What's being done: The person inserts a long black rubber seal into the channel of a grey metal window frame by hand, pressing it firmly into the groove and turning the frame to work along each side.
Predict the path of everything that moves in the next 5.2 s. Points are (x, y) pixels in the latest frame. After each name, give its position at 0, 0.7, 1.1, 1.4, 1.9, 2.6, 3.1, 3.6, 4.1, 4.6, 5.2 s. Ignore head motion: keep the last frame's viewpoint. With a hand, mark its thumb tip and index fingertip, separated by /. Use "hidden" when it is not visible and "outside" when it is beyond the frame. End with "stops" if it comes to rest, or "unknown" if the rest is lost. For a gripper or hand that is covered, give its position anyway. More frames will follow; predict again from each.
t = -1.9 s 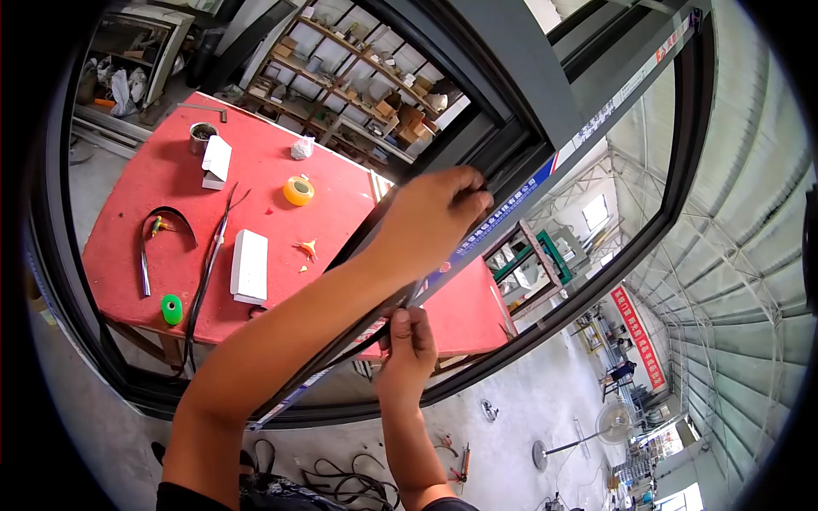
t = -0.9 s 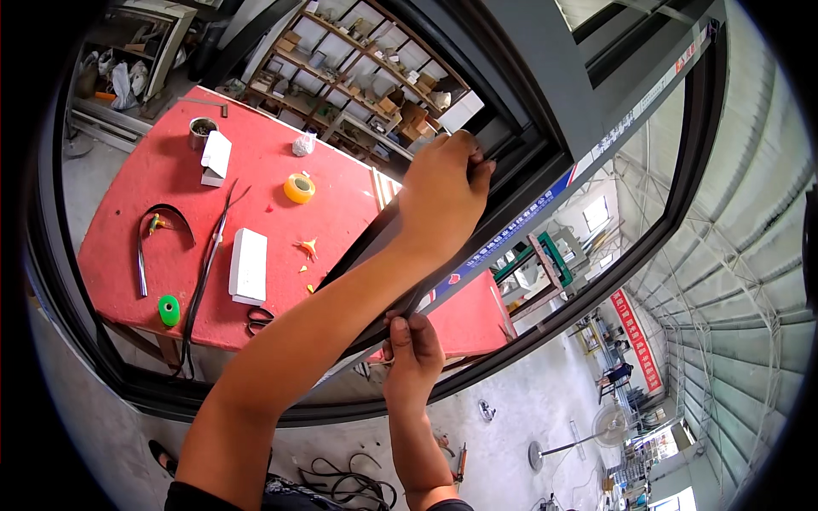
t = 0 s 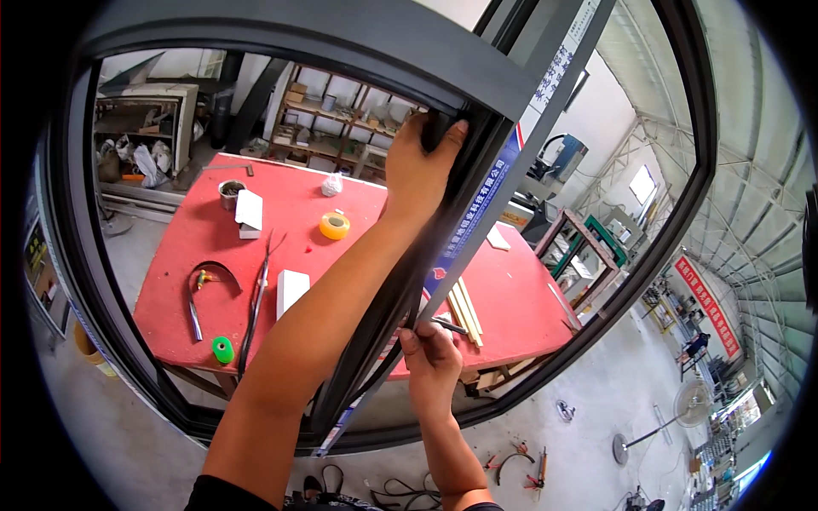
long black rubber seal: (415, 307) (379, 311) (383, 312) (383, 315) (377, 311) (414, 241) (382, 295) (407, 263) (414, 254) (412, 267) (358, 350)
left hand: (461, 124)/(435, 120) (462, 145)/(434, 127) (452, 163)/(430, 153) (445, 163)/(427, 158) (432, 187)/(409, 164) (412, 224)/(403, 221) (377, 317)/(363, 311) (405, 283)/(361, 248) (421, 244)/(386, 214) (410, 273)/(377, 240) (351, 373)/(340, 365)
right hand: (404, 334)/(408, 329) (362, 332)/(369, 323) (381, 341)/(388, 326) (389, 349)/(391, 339) (389, 356)/(390, 347) (439, 200)/(424, 181) (441, 209)/(414, 179) (435, 220)/(411, 187) (424, 227)/(408, 196) (416, 252)/(401, 218) (403, 286)/(388, 255)

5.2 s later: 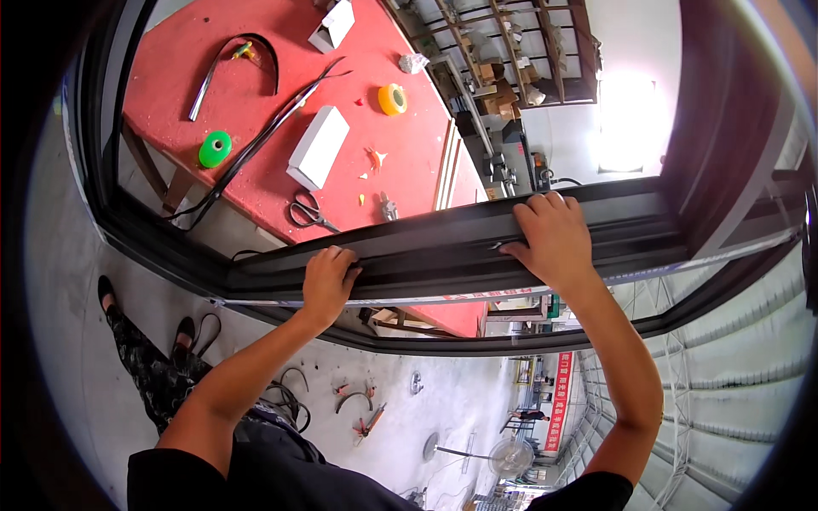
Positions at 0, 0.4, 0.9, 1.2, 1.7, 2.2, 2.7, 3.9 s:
long black rubber seal: (403, 261) (386, 267) (368, 270) (370, 269) (354, 280) (337, 279) (335, 275) (262, 273)
left hand: (356, 268)/(351, 254) (349, 276)/(342, 270) (338, 280)/(328, 277) (336, 283)/(325, 281) (323, 294)/(312, 288) (304, 296)/(297, 293) (302, 286)/(294, 285) (230, 297)/(224, 292)
right hand: (510, 247)/(523, 214) (487, 246)/(505, 220) (466, 250)/(488, 227) (459, 241)/(479, 220) (467, 212)/(483, 200) (451, 256)/(453, 226) (442, 256)/(449, 226) (400, 261)/(412, 239)

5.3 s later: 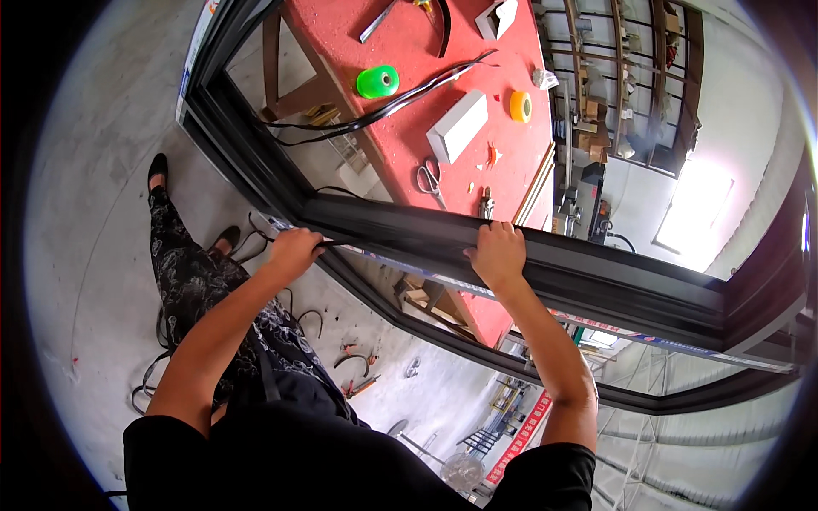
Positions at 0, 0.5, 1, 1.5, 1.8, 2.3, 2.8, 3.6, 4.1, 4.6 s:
long black rubber seal: (348, 243) (347, 242) (346, 254) (348, 255) (345, 253) (326, 247) (322, 253) (452, 248) stops
grey metal glazing bead: (530, 245) (530, 245) (530, 245) (530, 245) (530, 245) (530, 245) (530, 245) (530, 245) (530, 245) (617, 245)
left hand: (320, 251)/(314, 247) (323, 252)/(318, 248) (322, 265)/(318, 259) (314, 266)/(309, 260) (312, 265)/(306, 260) (295, 259)/(290, 253) (288, 264)/(284, 258) (478, 233)/(476, 210) (663, 287)/(663, 262) (647, 290)/(651, 280)
right hand: (468, 252)/(485, 240) (456, 249)/(472, 237) (444, 247)/(462, 234) (435, 245)/(453, 231) (431, 246)/(449, 232) (422, 243)/(441, 228) (420, 241)/(435, 230) (468, 302)/(482, 294) (598, 331)/(613, 337) (611, 317)/(622, 330)

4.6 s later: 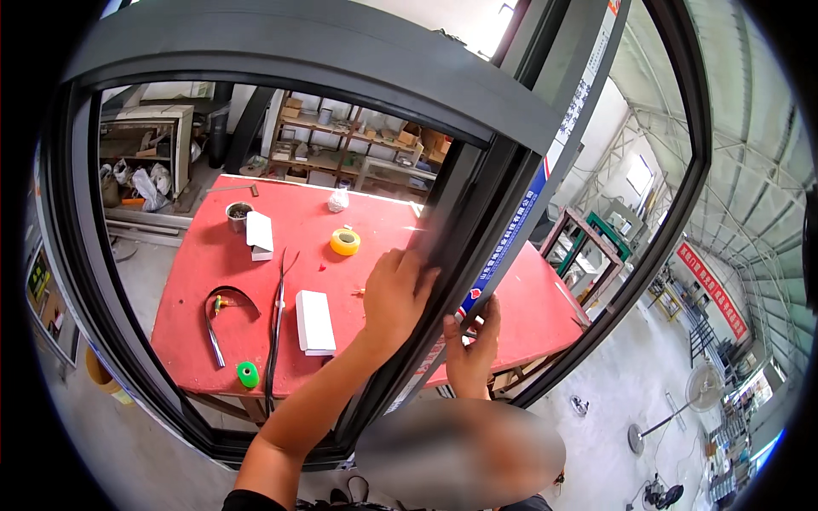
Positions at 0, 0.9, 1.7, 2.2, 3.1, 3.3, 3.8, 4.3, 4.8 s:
grey metal window frame: (458, 281) (454, 292) (482, 330) (467, 314) (448, 294) (448, 288) (417, 291) (417, 291) (410, 298)
grey metal glazing bead: (419, 255) (417, 271) (410, 268) (400, 267) (259, 276) (190, 285) hidden (47, 303) (55, 278)
grey metal glazing bead: (109, 281) (109, 281) (109, 281) (109, 281) (109, 281) (109, 281) (109, 281) (92, 263) (90, 240)
left hand: (431, 267)/(420, 260) (415, 256)/(412, 243) (431, 213)/(422, 222) (434, 237)/(417, 226) (268, 251)/(262, 248) (167, 242)/(171, 256) unknown
right hand: (447, 318)/(488, 294) (436, 310)/(465, 305) (455, 352)/(483, 342) (445, 338)/(470, 330) (444, 317)/(473, 310) (453, 311)/(481, 305) (381, 335)/(399, 318) (97, 253)/(104, 226) (89, 196)/(113, 170)

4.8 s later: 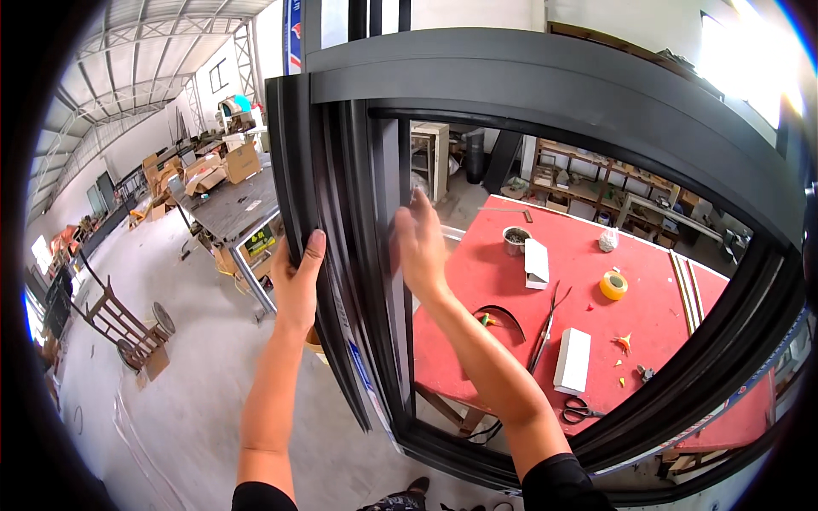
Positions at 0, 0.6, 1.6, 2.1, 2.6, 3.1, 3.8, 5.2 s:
grey metal glazing bead: (309, 262) (296, 256) (300, 255) (316, 249) (336, 290) (408, 336) (534, 391) (609, 484)
grey metal glazing bead: (399, 255) (399, 251) (435, 263) (536, 326) (596, 383) (598, 319) (549, 381) (614, 491)
left hand: (314, 230)/(315, 224) (305, 240)/(302, 227) (314, 237)/(309, 223) (319, 220)/(317, 217) (334, 253)/(319, 244) (407, 314)/(412, 313) (521, 396)/(523, 377) outside
right hand: (397, 212)/(420, 190) (384, 196)/(416, 185) (450, 228)/(456, 227) (512, 331)/(518, 324) (578, 372)/(582, 373) (598, 274)/(600, 286) (498, 425)/(525, 403) outside

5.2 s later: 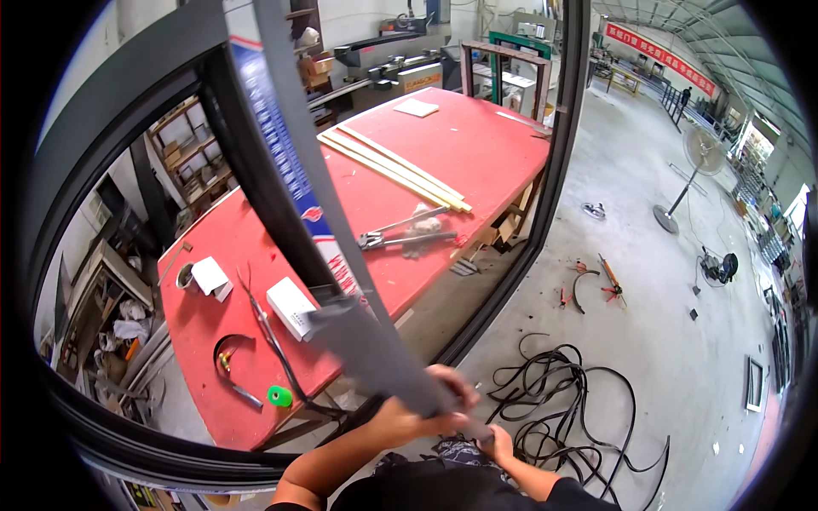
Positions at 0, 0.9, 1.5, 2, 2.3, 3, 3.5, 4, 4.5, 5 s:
long black rubber seal: (550, 402) (550, 402) (550, 402) (550, 402) (550, 402) (550, 402) (550, 402) (373, 353) (369, 352) (381, 353)
grey metal glazing bead: (396, 370) (469, 244) (442, 177) (432, 265) (432, 265) (432, 265) hidden hidden hidden hidden
grey metal glazing bead: (412, 367) (474, 241) (443, 174) (430, 266) (430, 266) (430, 266) hidden hidden hidden hidden
left hand: (462, 428)/(464, 385) (367, 410)/(373, 407) (338, 432)/(345, 429) (226, 482)/(224, 483) (171, 490)/(165, 493) (181, 490)/(182, 490) (354, 358)/(351, 355) (381, 348)/(375, 348) (384, 354)/(380, 353) (392, 353)/(387, 354)
right hand: (477, 440)/(486, 429) (501, 326)/(511, 315) (473, 229)/(481, 223) (414, 335)/(412, 328) (327, 392)/(319, 386) (371, 357)/(365, 348) (380, 305)/(366, 300) (363, 306)/(351, 307) (365, 308)/(353, 310) (366, 306)/(357, 301)

